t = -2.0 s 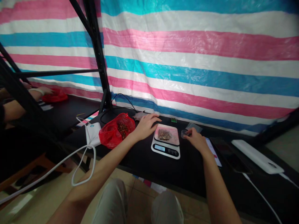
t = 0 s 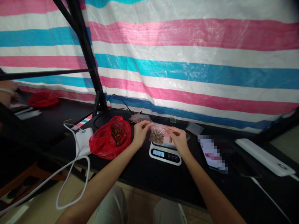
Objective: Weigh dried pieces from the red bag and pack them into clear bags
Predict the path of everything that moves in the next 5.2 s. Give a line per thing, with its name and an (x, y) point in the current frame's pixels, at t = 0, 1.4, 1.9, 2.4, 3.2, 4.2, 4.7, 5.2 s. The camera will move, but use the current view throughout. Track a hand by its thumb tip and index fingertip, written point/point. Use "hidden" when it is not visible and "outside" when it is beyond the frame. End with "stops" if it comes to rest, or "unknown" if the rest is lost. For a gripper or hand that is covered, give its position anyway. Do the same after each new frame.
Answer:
small clear zip bag: (158, 134) (158, 139) (159, 139) (161, 141) (160, 139) (160, 136) (171, 131) (147, 120)
left hand: (152, 123)/(153, 125) (156, 126)/(156, 129) (159, 131)/(160, 132) (161, 133)/(161, 133) (160, 130)/(159, 131) (157, 126)/(155, 128) (164, 134)/(163, 129) (146, 121)/(143, 117)
right hand: (165, 128)/(163, 128) (164, 130)/(163, 131) (163, 132)/(162, 132) (163, 133)/(163, 135) (164, 131)/(163, 132) (168, 128)/(164, 132) (181, 124)/(178, 127) (192, 126)/(192, 120)

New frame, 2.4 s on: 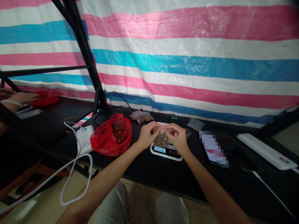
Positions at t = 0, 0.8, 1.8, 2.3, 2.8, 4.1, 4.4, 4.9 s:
small clear zip bag: (162, 137) (161, 135) (161, 132) (173, 127) (148, 116) (148, 119) stops
small clear zip bag: hidden hidden hidden hidden (194, 123) (158, 127) (156, 122) (154, 121)
left hand: (162, 129)/(162, 130) (161, 126)/(160, 127) (158, 122)/(156, 124) (165, 130)/(164, 126) (147, 118)/(143, 113) (160, 127)/(159, 131) stops
right hand: (164, 129)/(164, 131) (165, 127)/(164, 128) (169, 124)/(165, 128) (182, 119)/(179, 123) (193, 122)/(193, 115) (165, 130)/(160, 127) (163, 131)/(160, 127) (164, 128)/(161, 127)

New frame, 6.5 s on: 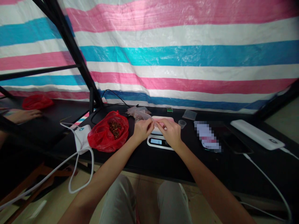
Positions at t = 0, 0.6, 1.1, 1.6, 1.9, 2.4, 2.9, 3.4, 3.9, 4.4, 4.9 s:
small clear zip bag: (148, 118) (150, 117) (151, 116) (151, 117) (151, 117) (157, 125) (157, 124) stops
left hand: (153, 123)/(152, 126) (153, 122)/(151, 124) (151, 122)/(151, 117) (153, 123)/(154, 119) (153, 124)/(153, 120) (155, 131)/(162, 120) (159, 131)/(160, 117) (158, 129)/(158, 117) (159, 130)/(158, 115) (157, 127)/(157, 114) (157, 127)/(156, 114)
right hand: (157, 123)/(156, 122) (158, 125)/(155, 122) (161, 121)/(158, 114) (158, 122)/(157, 120) (160, 121)/(158, 119) (160, 121)/(157, 121) (160, 120)/(155, 120) (159, 120)/(155, 118) (158, 121)/(159, 111) (154, 122)/(154, 123) (155, 122)/(156, 122)

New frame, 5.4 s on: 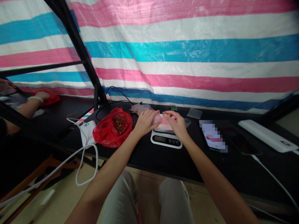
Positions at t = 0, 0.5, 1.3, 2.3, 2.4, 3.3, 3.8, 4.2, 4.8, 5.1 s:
red plastic bag of dried pieces: (113, 128) (113, 128) (114, 129) (117, 133) (119, 131) (116, 132) (117, 134) (117, 135) (118, 137) (116, 133)
small clear plastic cup: (188, 123) (186, 122) (162, 116) (124, 129) (125, 128) (125, 127) (125, 129) (123, 129) (124, 128) (122, 127)
small clear zip bag: (160, 120) (169, 119) (165, 123) stops
left hand: (161, 122)/(159, 111) (174, 123)/(173, 110) (105, 127)/(99, 123) (108, 137)/(103, 134) (116, 135)/(114, 130) (111, 134)/(111, 133) (99, 123)/(97, 122) (109, 121)/(111, 123) (113, 118)/(117, 119) (105, 119)/(104, 117)
right hand: (165, 115)/(163, 113) (185, 125)/(185, 115) (160, 118)/(162, 110) (129, 132)/(124, 127) (130, 132)/(125, 127) (124, 131)/(121, 125) (126, 132)/(125, 126) (125, 132)/(123, 127) (124, 132)/(122, 126) (122, 131)/(121, 124)

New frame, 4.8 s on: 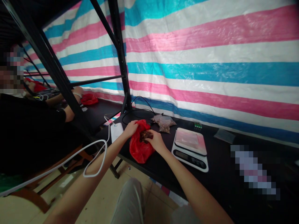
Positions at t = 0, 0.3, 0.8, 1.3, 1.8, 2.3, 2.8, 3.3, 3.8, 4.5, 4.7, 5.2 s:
red plastic bag of dried pieces: (141, 142) (139, 138) (138, 138) (138, 138) (138, 138) (138, 138) (138, 138) (138, 138) (138, 138) (142, 145) (143, 148) (145, 151)
small clear plastic cup: (147, 135) (147, 134) (185, 125) (213, 127) (214, 128) (206, 127) (199, 124) (214, 130) (177, 133) (150, 143) stops
small clear zip bag: (190, 139) (190, 139) (190, 139) (193, 139) (193, 136) (191, 128) (188, 128) (193, 138) (188, 138) stops
left hand: (139, 124)/(142, 125) (132, 123)/(131, 122) (172, 135)/(173, 126) (200, 147)/(201, 135) (201, 142)/(201, 130) (198, 131)/(198, 124) (195, 128)/(196, 124) (200, 141)/(199, 127) (162, 116)/(164, 115) (142, 134)/(143, 128) (144, 139)/(140, 136) (147, 133)/(147, 133)
right hand: (146, 139)/(145, 132) (145, 138)/(145, 131) (184, 129)/(186, 120) (212, 131)/(213, 123) (213, 131)/(214, 123) (204, 132)/(201, 122) (203, 126)/(194, 120) (213, 133)/(214, 124) (174, 137)/(174, 128) (149, 147)/(150, 141) (152, 147)/(152, 142) (153, 147)/(150, 143)

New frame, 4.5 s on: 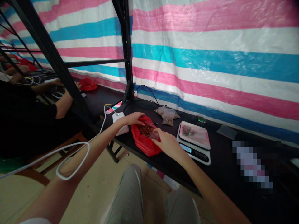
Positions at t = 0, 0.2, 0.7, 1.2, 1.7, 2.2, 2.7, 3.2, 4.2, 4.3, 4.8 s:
red plastic bag of dried pieces: (146, 136) (146, 139) (149, 142) (146, 132) (148, 132) (150, 135) (150, 134) (149, 129) (144, 121) stops
small clear plastic cup: (155, 134) (156, 135) (155, 135) (153, 129) (158, 130) (159, 131) (158, 130) (160, 128) (217, 120) (218, 122) (213, 122)
left hand: (145, 125)/(146, 119) (148, 130)/(143, 127) (152, 125)/(151, 125) (155, 118)/(150, 118) (146, 121)/(148, 121) (148, 122)/(151, 123) (150, 120)/(152, 119) (155, 115)/(156, 114) (197, 132)/(197, 121) (205, 138)/(203, 125) (201, 138)/(198, 127)
right hand: (153, 139)/(154, 133) (157, 139)/(157, 133) (157, 139)/(154, 135) (151, 132)/(151, 126) (159, 134)/(160, 131) (162, 134)/(162, 131) (160, 133)/(161, 129) (157, 131)/(159, 125) (217, 123)/(216, 114) (221, 124)/(221, 115) (213, 125)/(214, 116)

